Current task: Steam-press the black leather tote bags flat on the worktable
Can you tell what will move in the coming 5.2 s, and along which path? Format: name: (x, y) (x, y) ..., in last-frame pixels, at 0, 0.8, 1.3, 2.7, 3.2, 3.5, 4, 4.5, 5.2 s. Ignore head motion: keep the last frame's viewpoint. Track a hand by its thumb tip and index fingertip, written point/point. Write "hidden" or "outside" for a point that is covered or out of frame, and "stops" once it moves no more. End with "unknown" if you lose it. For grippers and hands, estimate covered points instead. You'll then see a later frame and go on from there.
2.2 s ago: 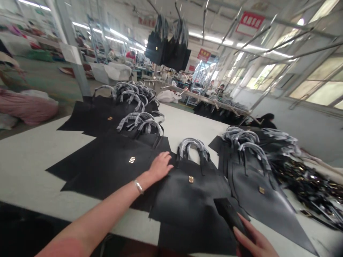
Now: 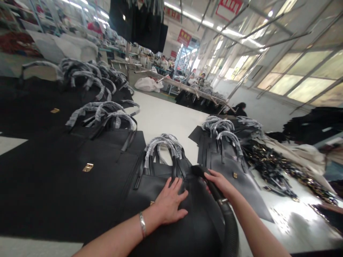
black steam nozzle with hose: (211, 186) (216, 200) (218, 188) (201, 195) (195, 205) (198, 195) (201, 194) (172, 204) (164, 208)
left hand: (189, 214)/(189, 192) (189, 214)/(189, 192) (189, 213)/(189, 192) (188, 222)/(186, 204) (189, 230)/(187, 211) (198, 227)/(194, 210) (210, 229)/(205, 215) (166, 240)/(165, 211) (182, 242)/(176, 215)
right hand: (205, 174)/(204, 173) (206, 189)/(203, 185) (211, 178)/(209, 176) (192, 186)/(190, 178) (186, 195)/(183, 187) (191, 190)/(192, 180) (191, 185)/(192, 177) (163, 204)/(166, 187) (153, 204)/(156, 193)

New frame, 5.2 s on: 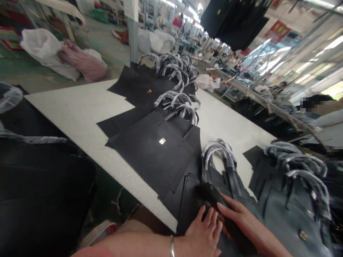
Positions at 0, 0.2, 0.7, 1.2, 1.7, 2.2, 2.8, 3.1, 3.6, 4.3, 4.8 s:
black steam nozzle with hose: (222, 211) (221, 198) (207, 205) (221, 193) (211, 211) (214, 213) (209, 208) (211, 216) outside outside outside
black leather tote bag: (212, 228) (212, 228) (212, 228) (212, 228) (219, 232) (218, 235) (221, 236) (230, 251) (220, 242) (213, 237) (216, 243)
left hand: (224, 251)/(220, 222) (224, 251)/(221, 221) (227, 254)/(224, 231) (223, 252)/(221, 231) (190, 187)/(189, 186) (188, 189)/(189, 180) (192, 195)/(195, 190) (195, 198)/(195, 194) (193, 171)/(191, 164) outside outside
right hand: (215, 201)/(210, 191) (215, 190)/(213, 180) (203, 200)/(197, 188) (213, 186)/(212, 176) (212, 214)/(210, 196) (216, 219)/(214, 199) (212, 211)/(208, 193) (210, 213)/(206, 191) outside outside outside

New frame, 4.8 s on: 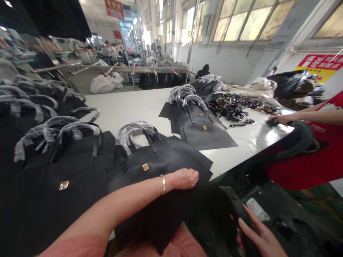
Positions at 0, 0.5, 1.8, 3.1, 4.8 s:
black steam nozzle with hose: (237, 213) (226, 208) (220, 204) (211, 196) hidden
black leather tote bag: (153, 196) (153, 194) (152, 192) (150, 192) (138, 152)
left hand: (194, 179)/(192, 181) (193, 178)/(193, 176) (195, 179)/(192, 178) (184, 180)/(184, 174) (148, 131)/(145, 129)
right hand: (238, 216)/(239, 205) (226, 211)/(226, 199) (222, 210)/(223, 196) (209, 191)/(208, 183) unknown

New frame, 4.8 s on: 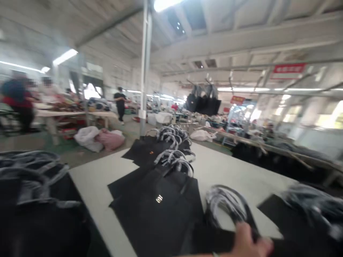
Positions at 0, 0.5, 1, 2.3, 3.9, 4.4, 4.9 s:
black leather tote bag: (230, 244) outside outside outside hidden outside outside

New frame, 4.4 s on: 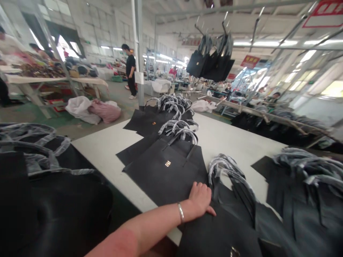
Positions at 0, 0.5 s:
black leather tote bag: (222, 236) outside
left hand: (218, 215)/(207, 194) (205, 203)/(206, 197)

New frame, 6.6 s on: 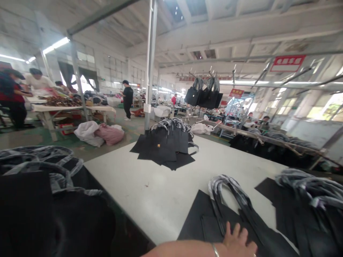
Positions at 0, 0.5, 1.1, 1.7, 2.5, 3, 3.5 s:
black steam nozzle with hose: hidden outside outside outside outside (218, 250) (202, 232)
black leather tote bag: (236, 241) outside outside outside outside (185, 218) (185, 218)
left hand: outside/(256, 247) outside outside outside outside unknown

